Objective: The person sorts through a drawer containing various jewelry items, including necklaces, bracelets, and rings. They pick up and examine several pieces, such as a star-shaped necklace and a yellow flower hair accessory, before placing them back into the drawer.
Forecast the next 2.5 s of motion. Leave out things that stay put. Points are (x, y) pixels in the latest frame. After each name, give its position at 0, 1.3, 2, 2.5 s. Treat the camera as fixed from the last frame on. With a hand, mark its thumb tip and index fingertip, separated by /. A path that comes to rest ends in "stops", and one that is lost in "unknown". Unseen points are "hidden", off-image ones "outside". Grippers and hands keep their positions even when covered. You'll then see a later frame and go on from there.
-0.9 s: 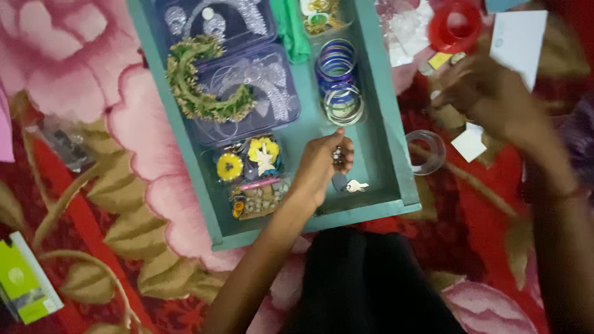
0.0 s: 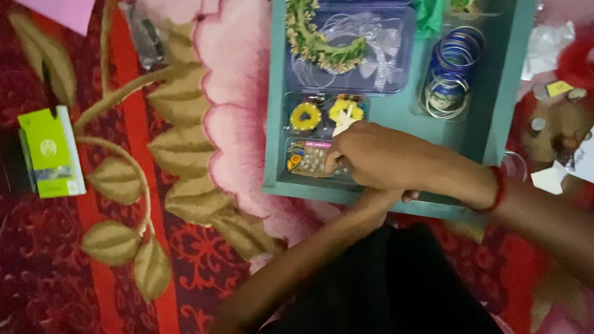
small pearl-beaded metal jewelry piece: hidden (479, 155) (410, 129) (422, 138)
left hand: (418, 167)/(419, 183) (492, 128)/(502, 148) (415, 101)/(415, 122) (427, 111)/(427, 135)
right hand: (352, 161)/(329, 166) (532, 132)/(540, 117) (448, 162)/(437, 149) (530, 112)/(520, 106)

